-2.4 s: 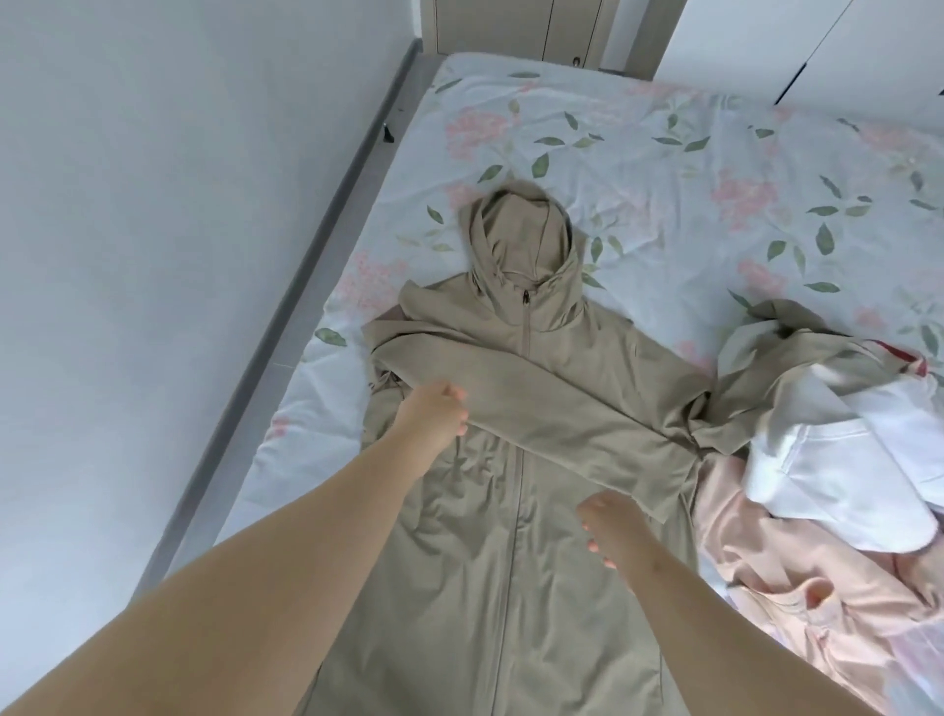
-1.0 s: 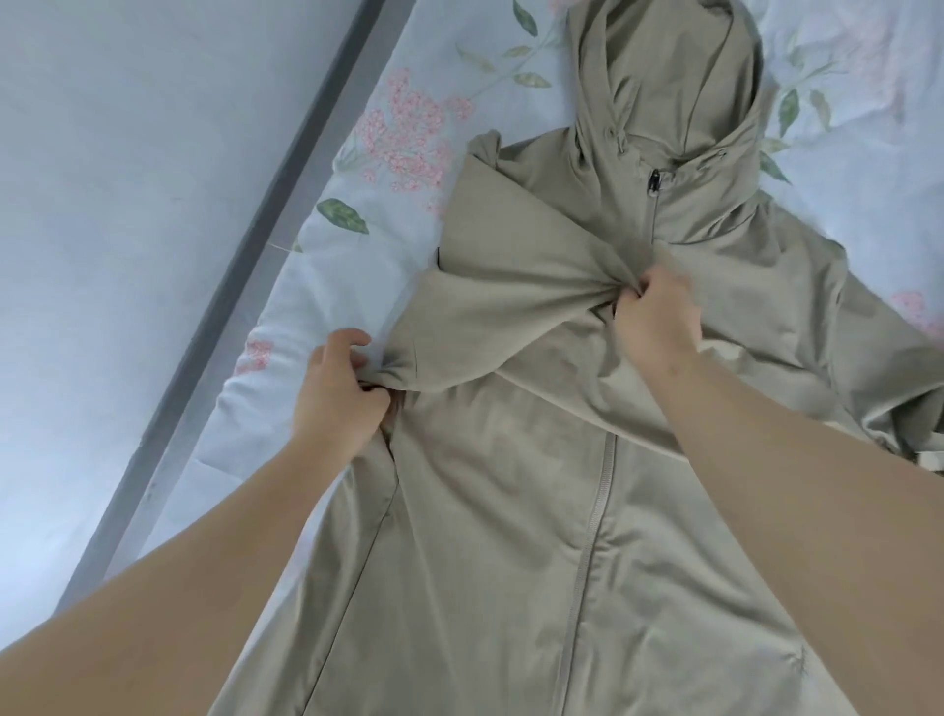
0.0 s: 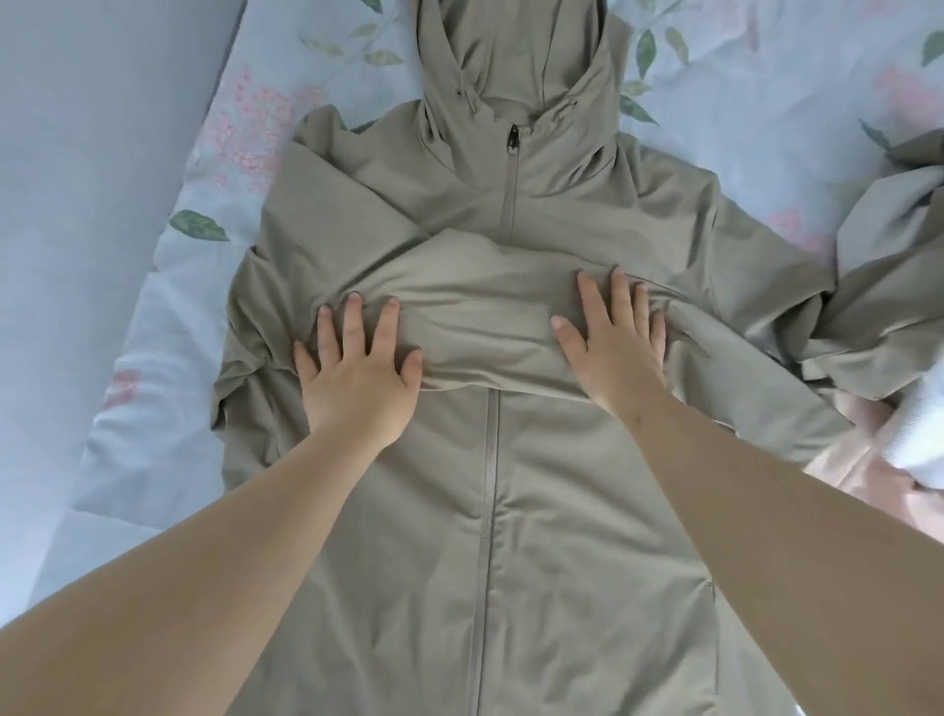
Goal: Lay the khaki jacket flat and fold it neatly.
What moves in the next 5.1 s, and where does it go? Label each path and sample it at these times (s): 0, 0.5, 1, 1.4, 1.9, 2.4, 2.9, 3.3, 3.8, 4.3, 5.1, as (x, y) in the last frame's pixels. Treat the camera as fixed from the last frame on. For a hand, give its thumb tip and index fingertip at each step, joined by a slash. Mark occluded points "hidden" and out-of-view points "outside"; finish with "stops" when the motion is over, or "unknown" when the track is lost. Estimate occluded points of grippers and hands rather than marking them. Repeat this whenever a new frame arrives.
khaki hooded jacket: (494, 435) (479, 454) (485, 463) (501, 458) (497, 448) (504, 445) (492, 455) (502, 454) (488, 445) (492, 434) (493, 443)
left hand: (411, 349)/(386, 296) (584, 395)/(575, 328) (595, 419)/(577, 333) (648, 400)/(643, 341) (646, 353)/(645, 289) (654, 369)/(642, 330) (610, 308)/(568, 278) (363, 226)/(338, 202) (592, 301)/(576, 265) (547, 283)/(543, 270) (479, 305)/(467, 304)
right hand: (557, 318)/(579, 273) (770, 449)/(778, 474) (841, 400)/(844, 407) outside (927, 332)/outside outside (635, 426)/(620, 403) (706, 395)/(725, 341) (751, 391)/(762, 347) (763, 437)/(755, 417) (616, 346)/(626, 324)

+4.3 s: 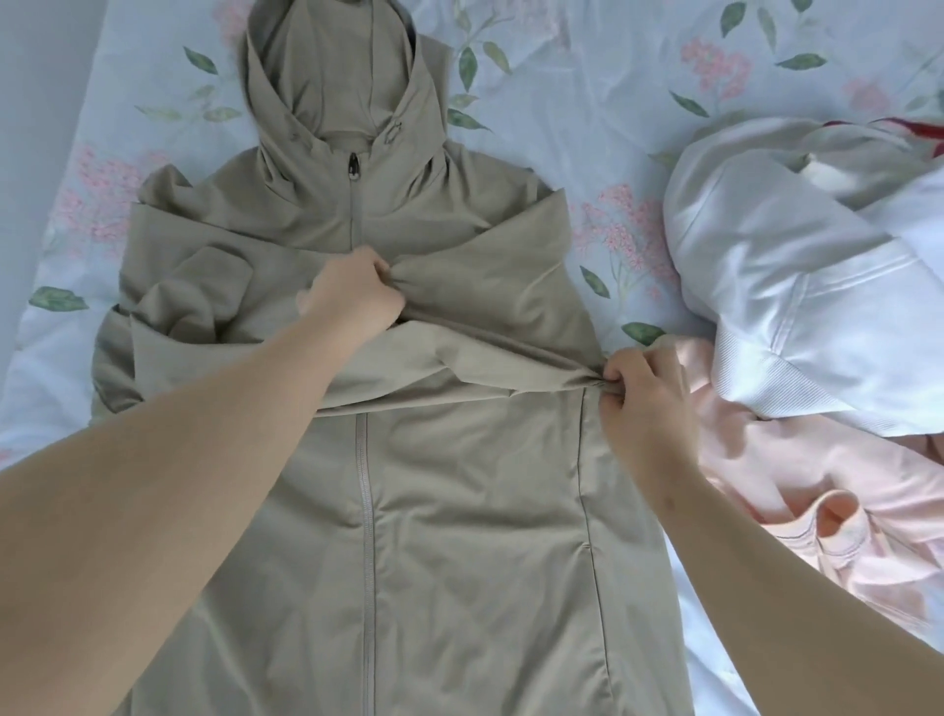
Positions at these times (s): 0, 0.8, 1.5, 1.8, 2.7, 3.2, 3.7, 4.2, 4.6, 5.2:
khaki hooded jacket: (366, 443) (365, 451) (367, 452) (352, 450) (367, 459) (363, 467) (300, 467) (363, 446) (376, 429) (389, 409)
left hand: (395, 292)/(393, 281) (328, 324)/(319, 326) (153, 314)/(149, 305) (51, 351)/(68, 330) outside/(6, 328) outside outside (293, 350)/(288, 311) (314, 256)/(294, 207) (314, 271)/(299, 233)
right hand: (617, 398)/(608, 381) (459, 339)/(477, 316) (295, 371)/(328, 337) (292, 366)/(327, 324) (300, 364)/(302, 307) (305, 362)/(308, 315) (318, 368)/(329, 313) (405, 376)/(421, 334) (367, 295)/(389, 249) (362, 113)/(376, 77)

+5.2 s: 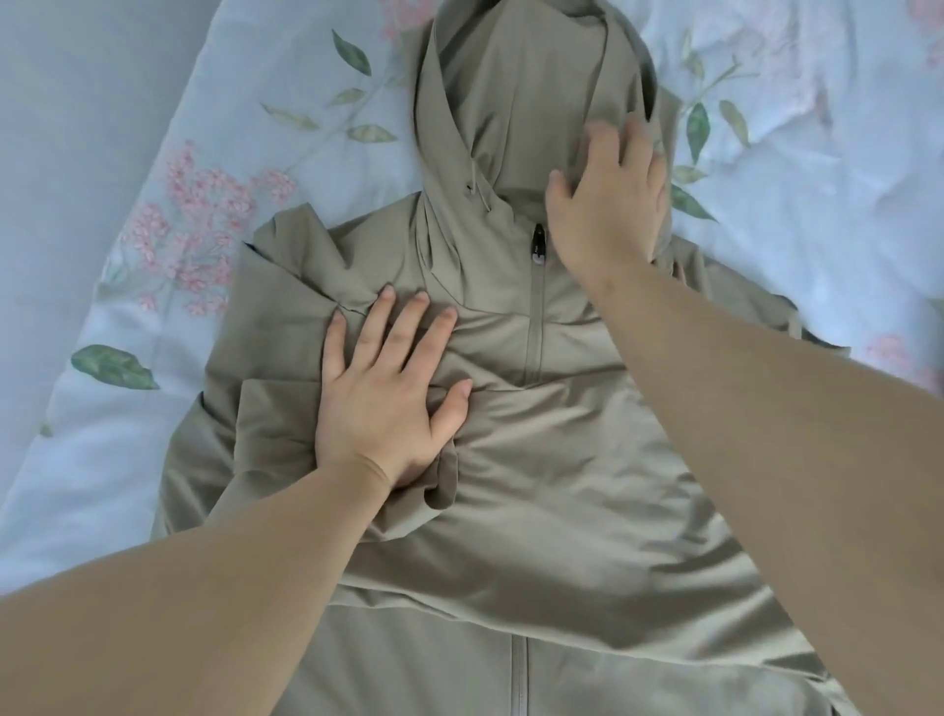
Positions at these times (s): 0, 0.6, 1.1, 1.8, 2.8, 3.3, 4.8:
khaki hooded jacket: (519, 576) (521, 565) (524, 645) (521, 662) (522, 676) (525, 680) outside
left hand: (458, 373)/(441, 310) (456, 373)/(444, 310) (434, 358)/(436, 344) (417, 415)/(371, 379) (376, 464)/(399, 410) (419, 362)/(444, 365) outside
right hand: (565, 171)/(591, 125) (581, 113)/(575, 145) (587, 380)/(625, 367) (600, 504)/(629, 496) (707, 530)/(707, 485) (682, 430)/(703, 410) outside

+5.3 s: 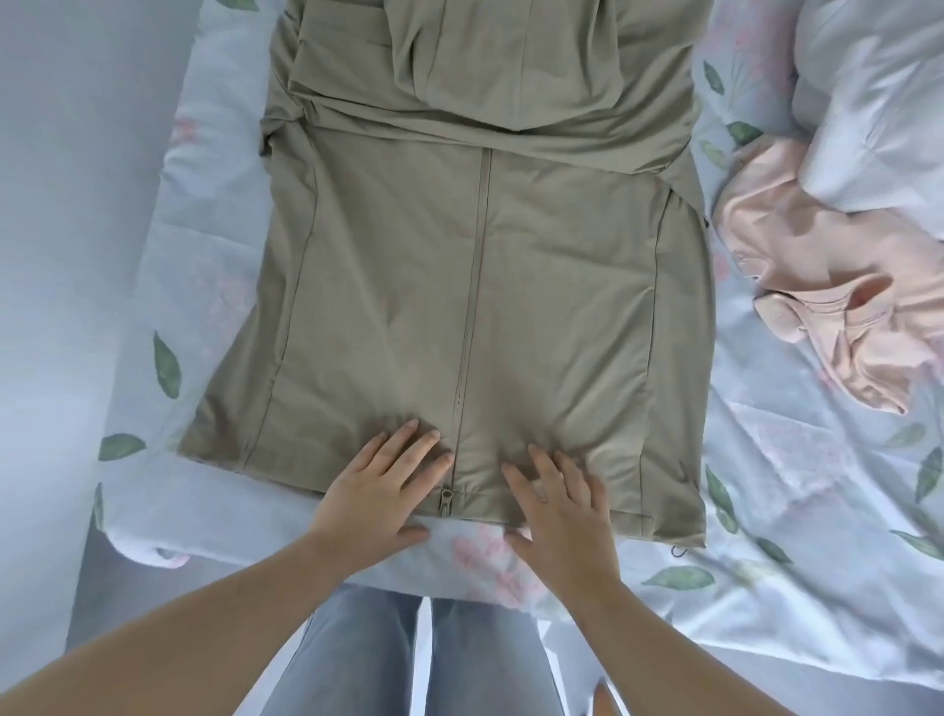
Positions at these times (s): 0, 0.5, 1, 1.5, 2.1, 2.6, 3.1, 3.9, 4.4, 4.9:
khaki hooded jacket: (478, 244) (477, 243) (462, 207) (436, 301) (490, 159) (467, 207) (472, 178) (464, 147) (478, 176) (465, 162)
left hand: (416, 545)/(438, 457) (332, 505)/(389, 462) (364, 435)/(354, 449) (350, 480)/(308, 445) outside (480, 202)/(476, 158) (438, 174)/(437, 141) outside (292, 227)/(251, 234) (259, 276)/(261, 280)
right hand: (507, 559)/(514, 476) (568, 526)/(538, 483) (525, 444)/(535, 470) (471, 505)/(550, 519) outside (665, 234)/(695, 220) (573, 189)/(580, 140) (476, 154)/(495, 120) (445, 223)/(462, 184) (426, 282)/(439, 242)

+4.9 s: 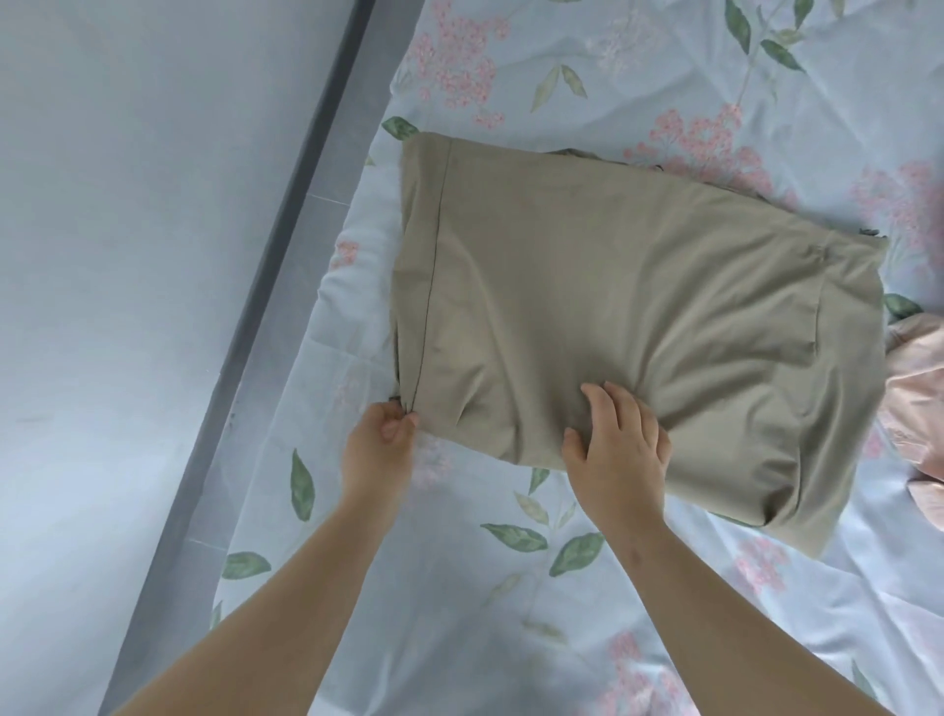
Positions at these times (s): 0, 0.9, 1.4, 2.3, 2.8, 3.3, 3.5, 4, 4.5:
khaki hooded jacket: (634, 328) (605, 324) (629, 334) (633, 323) (608, 325) (616, 354) (644, 381) (691, 431) (779, 482)
left hand: (409, 411)/(410, 415) (650, 462)/(647, 402) (643, 455)/(642, 400) (663, 344)/(663, 288) (640, 270)/(661, 170) (654, 268)/(637, 233) (685, 294)/(666, 271) (736, 333)/(683, 321) (821, 299)/(733, 266)
right hand: (573, 434)/(587, 391) (781, 535)/(809, 543) (903, 544)/(888, 532) (724, 411)/(740, 393) (611, 411)/(617, 423) (623, 453)/(626, 453) (675, 493)/(683, 494) (764, 540)/(730, 519) outside

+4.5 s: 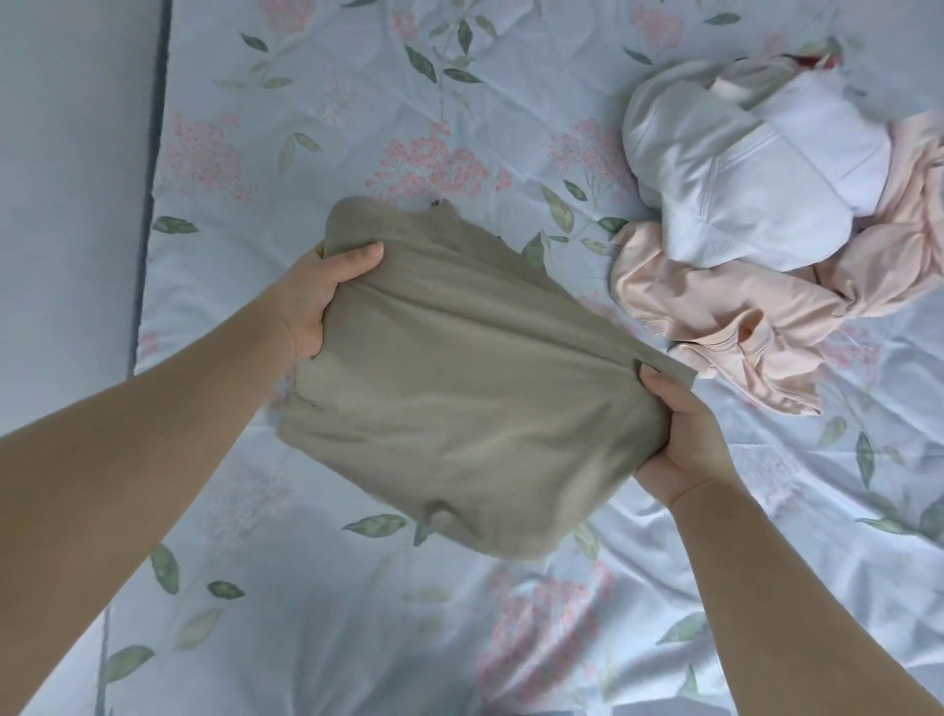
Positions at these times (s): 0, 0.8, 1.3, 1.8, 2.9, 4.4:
khaki hooded jacket: (479, 381) (456, 531) (466, 517) (468, 524) outside outside
left hand: (400, 241)/(396, 240) (370, 641)/(357, 598) (353, 518)/(309, 502) (363, 486)/(354, 488) outside outside
right hand: (629, 369)/(619, 353) (579, 617)/(579, 589) (583, 488)/(594, 492) (568, 475)/(569, 480) outside outside

